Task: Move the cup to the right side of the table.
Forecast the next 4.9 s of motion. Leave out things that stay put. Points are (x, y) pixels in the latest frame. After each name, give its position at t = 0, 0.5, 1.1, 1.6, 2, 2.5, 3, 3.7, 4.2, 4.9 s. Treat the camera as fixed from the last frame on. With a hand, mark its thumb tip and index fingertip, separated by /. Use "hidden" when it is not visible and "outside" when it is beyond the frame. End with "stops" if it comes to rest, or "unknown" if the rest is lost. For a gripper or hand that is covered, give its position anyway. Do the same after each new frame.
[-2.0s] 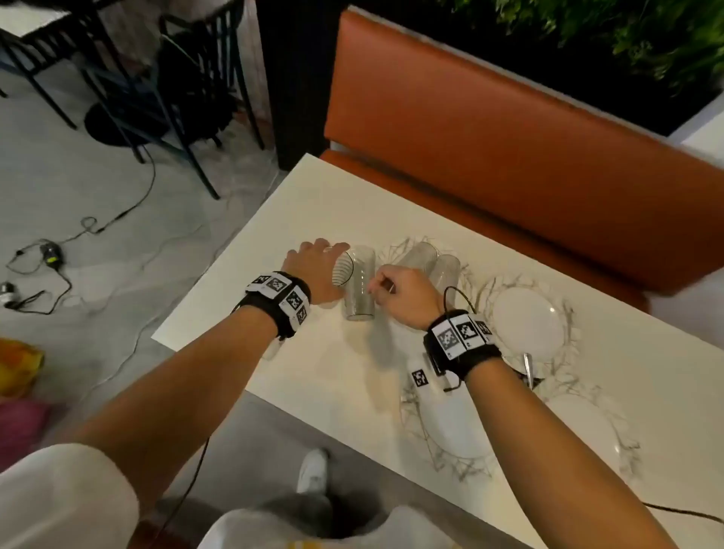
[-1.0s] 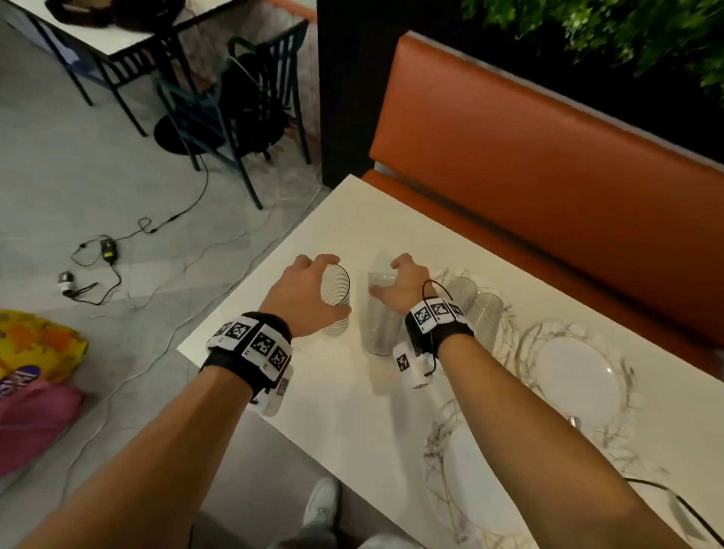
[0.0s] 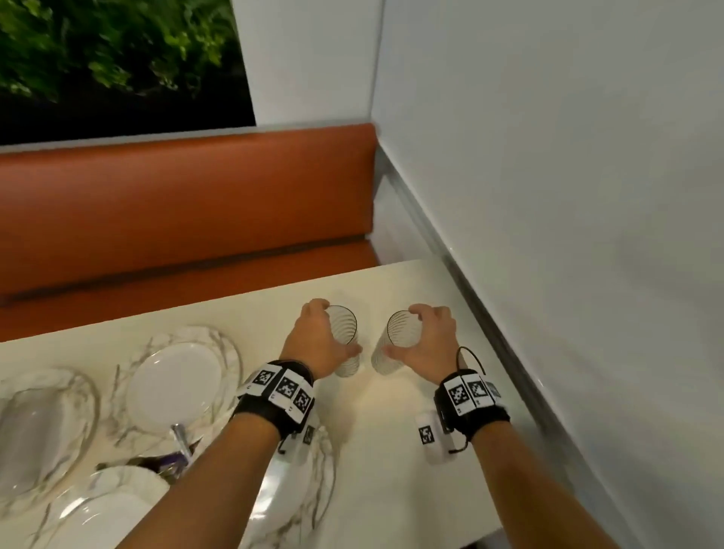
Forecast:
ribbed clear glass: (343, 336) (397, 317) (410, 294) stops
ribbed clear glass: (397, 338) (439, 310) (444, 284) (449, 282) stops
ribbed clear glass: outside outside outside outside outside outside outside outside (143, 342) (395, 329)
ribbed clear glass: (38, 421) (38, 421) (38, 421) (38, 421) (38, 421) (38, 421) (38, 421) (64, 403) (235, 349) (448, 330)
left hand: (360, 349)/(327, 305) (420, 330)/(395, 291) (431, 304)/(402, 268) (436, 308)/(394, 270) (300, 341)/(307, 337) outside outside outside (149, 356)/(101, 325) (421, 345)/(376, 307)
right hand: (384, 351)/(410, 312) (427, 320)/(455, 287) (437, 291)/(463, 273) (461, 292)/(471, 269) (347, 319)/(337, 317) (60, 440)/(41, 450) outside/(26, 424) (9, 412)/(74, 380) (198, 352)/(245, 325) (431, 346)/(461, 312)

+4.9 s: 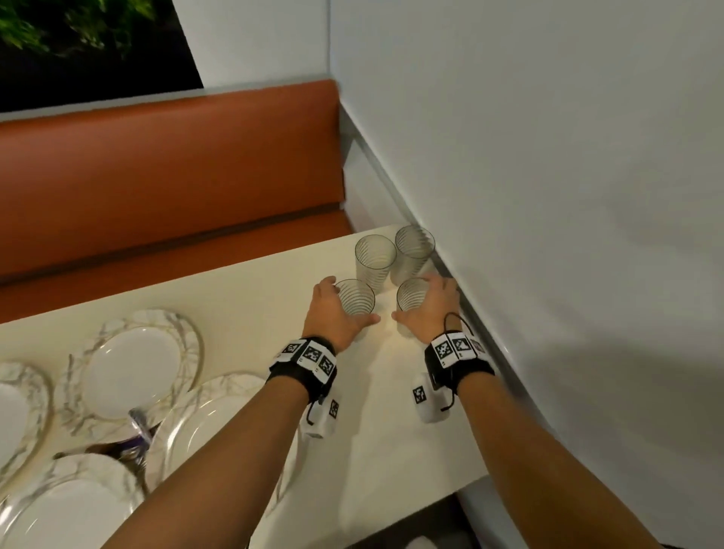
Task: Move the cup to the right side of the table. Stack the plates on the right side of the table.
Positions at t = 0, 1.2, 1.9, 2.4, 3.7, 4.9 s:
ribbed clear glass: (354, 300) hidden (396, 303) stops
ribbed clear glass: (413, 298) (435, 288) stops
large gold-patterned plate: (217, 436) (217, 436) (228, 452) (158, 411) (103, 480) (54, 416)
large gold-patterned plate: (66, 512) (66, 512) (66, 512) (66, 512) outside (40, 416)
left hand: (379, 315)/(333, 278) (300, 341)/(302, 333) (72, 474)/(82, 465) (54, 424)/(70, 427) outside outside
right hand: (392, 316)/(423, 279) (359, 308)/(350, 301) (279, 416)/(280, 416) (225, 355)/(212, 359) (139, 399)/(145, 392) (100, 377)/(103, 356)

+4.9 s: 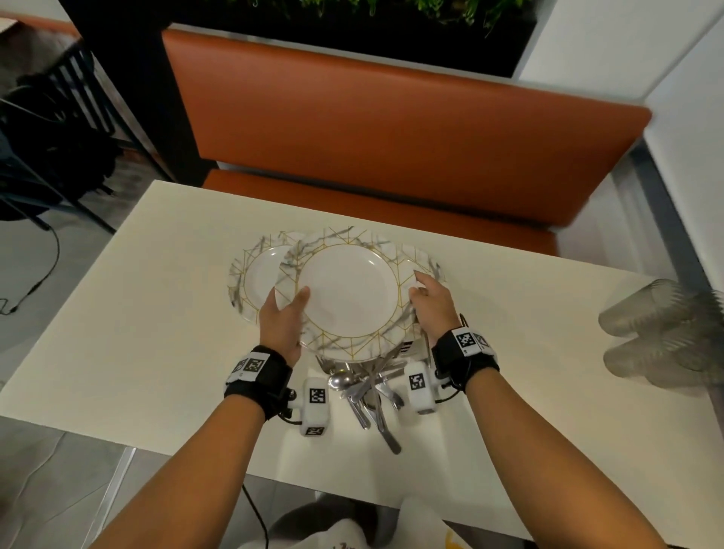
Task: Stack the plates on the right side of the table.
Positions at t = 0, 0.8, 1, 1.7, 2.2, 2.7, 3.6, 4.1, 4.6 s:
large gold-patterned plate: (347, 291) (306, 287) (310, 281) (353, 294) hidden hidden hidden hidden hidden
small gold-patterned plate: hidden (401, 276) (413, 257) (412, 288) (326, 293) (216, 289) (212, 273) (244, 294) hidden
small gold-patterned plate: (266, 277) (266, 277) (266, 277) (266, 277) (266, 277) (301, 278) (345, 244) (310, 286) (300, 306)
left hand: (311, 285)/(293, 281) (284, 285)/(278, 282) (290, 279)/(283, 275) (326, 272)/(306, 269) (271, 267)/(263, 272) (157, 273)/(130, 275) (164, 255)/(148, 246) (206, 265)/(188, 267) (249, 297)/(235, 278)
right hand: (415, 286)/(413, 271) (453, 268)/(447, 260) (467, 250)/(461, 241) (479, 278)/(470, 265) (396, 288)/(390, 264) (316, 267)/(326, 256) (380, 209)/(375, 205) (356, 265)/(355, 255) (337, 270)/(355, 249)

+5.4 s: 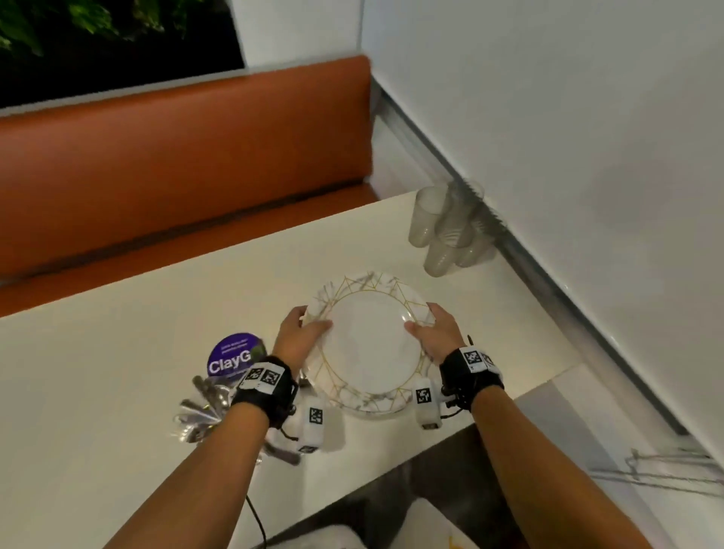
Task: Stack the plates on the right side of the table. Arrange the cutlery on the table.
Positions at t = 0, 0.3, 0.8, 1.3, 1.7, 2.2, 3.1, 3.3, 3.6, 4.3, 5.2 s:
small gold-patterned plate: (369, 342) (436, 336) (465, 330) (468, 326) (469, 321) stops
silver table knife: hidden (250, 390) (250, 390) (250, 390) (250, 390) (250, 390) (250, 390) (250, 390) (252, 366) (200, 347) (175, 394)
left hand: (336, 318)/(322, 310) (406, 321)/(388, 307) (438, 314)/(420, 303) (438, 330)/(419, 319) (429, 320)/(416, 311) (383, 335)/(391, 331) (202, 421)/(203, 419) (216, 408)/(213, 389) (222, 418)/(224, 397) (197, 379)/(205, 369) (174, 411)/(190, 412)
right hand: (405, 323)/(412, 310) (480, 320)/(489, 307) (506, 317)/(517, 306) (516, 329)/(525, 311) (510, 329)/(521, 316) (478, 325)/(477, 307) (245, 386)/(245, 397) (230, 391)/(249, 389) (249, 372)/(256, 382) (196, 360)/(202, 358) (260, 407)/(260, 404)

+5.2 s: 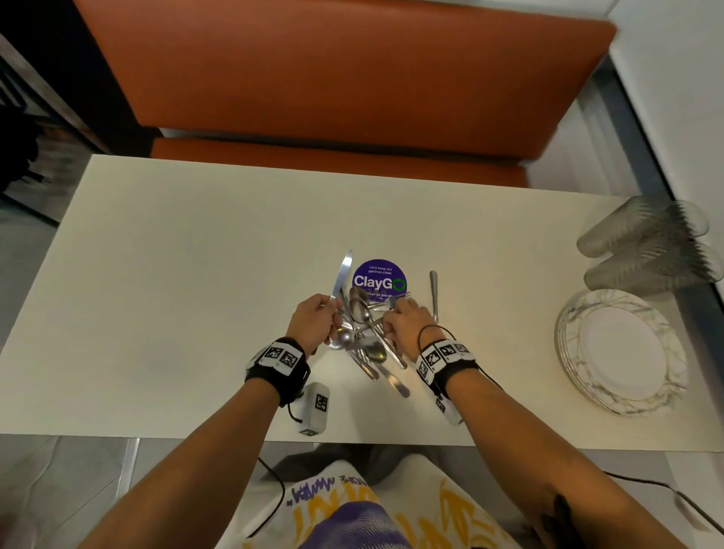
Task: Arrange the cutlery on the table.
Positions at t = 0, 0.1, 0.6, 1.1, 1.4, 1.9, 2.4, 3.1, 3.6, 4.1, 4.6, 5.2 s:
silver table knife: (337, 288) (339, 286) (347, 285) (349, 278) (352, 276) (350, 272) (365, 284) (362, 284) (325, 273) (290, 280) (306, 284) (332, 290)
silver table knife: hidden hidden (387, 313) (393, 304) (385, 267) (380, 275) (365, 281) (362, 284) (325, 273) (290, 280) (306, 284) (332, 290)
left hand: (331, 302)/(342, 308) (332, 301)/(342, 307) (341, 301)/(348, 308) (343, 292)/(355, 295) (346, 293)/(360, 298) (356, 284)/(358, 283) (360, 289)/(369, 286) (351, 298)/(370, 303) (319, 288)/(334, 296) (291, 291)/(298, 304) (304, 294)/(314, 306) (338, 319)/(333, 315)
right hand: (389, 333)/(389, 330) (392, 330)/(391, 328) (407, 322)/(400, 323) (415, 287)/(411, 297) (392, 275)/(387, 285) (378, 273)/(377, 275) (369, 274)/(371, 274) (373, 254)/(370, 254) (376, 263)/(369, 265) (366, 333)/(364, 328) (369, 335)/(371, 327) (379, 318)/(376, 315)

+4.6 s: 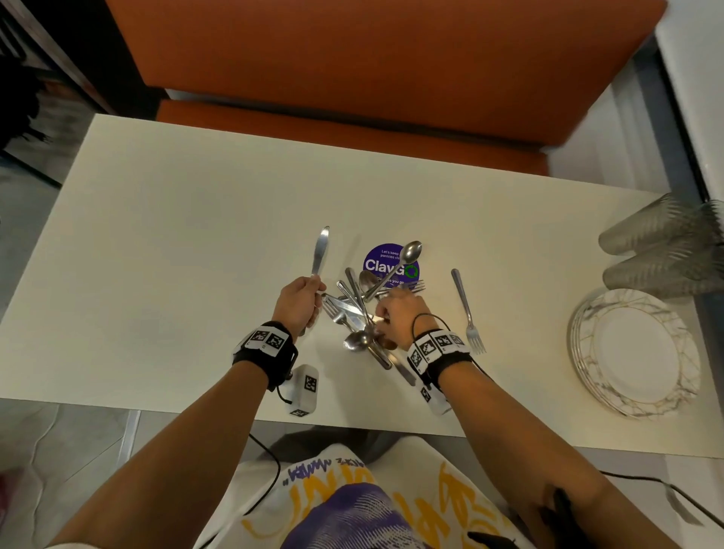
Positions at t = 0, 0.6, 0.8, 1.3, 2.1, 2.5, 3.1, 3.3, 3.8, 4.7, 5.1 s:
silver table knife: (317, 266) (343, 274) (358, 264) (349, 260) (333, 228) (355, 239) (372, 266) (363, 271) (356, 266) (352, 292) (353, 290)
silver table knife: (317, 266) (343, 274) (358, 264) (349, 260) (333, 228) (355, 239) (372, 266) (363, 271) (356, 266) (362, 312) (363, 310)
silver table knife: hidden hidden hidden (375, 293) (362, 259) (384, 260) (373, 266) (363, 271) (356, 266) (366, 313) (367, 311)
left hand: (314, 276)/(323, 290) (348, 305)/(343, 300) (350, 299)/(350, 293) (335, 293)/(332, 291) (326, 265)/(315, 265) (366, 266)/(353, 277) (366, 273)/(376, 287) (359, 274)/(370, 291) (344, 280)/(351, 295) (343, 324)/(334, 318) (356, 317)/(334, 311)
right hand: (378, 322)/(381, 314) (389, 306)/(386, 302) (393, 301)/(388, 300) (409, 305)/(413, 305) (389, 262)/(391, 253) (415, 228)/(412, 224) (393, 236)/(396, 229) (385, 236)/(382, 219) (384, 245)/(381, 235) (385, 339)/(386, 330) (394, 354)/(381, 340)

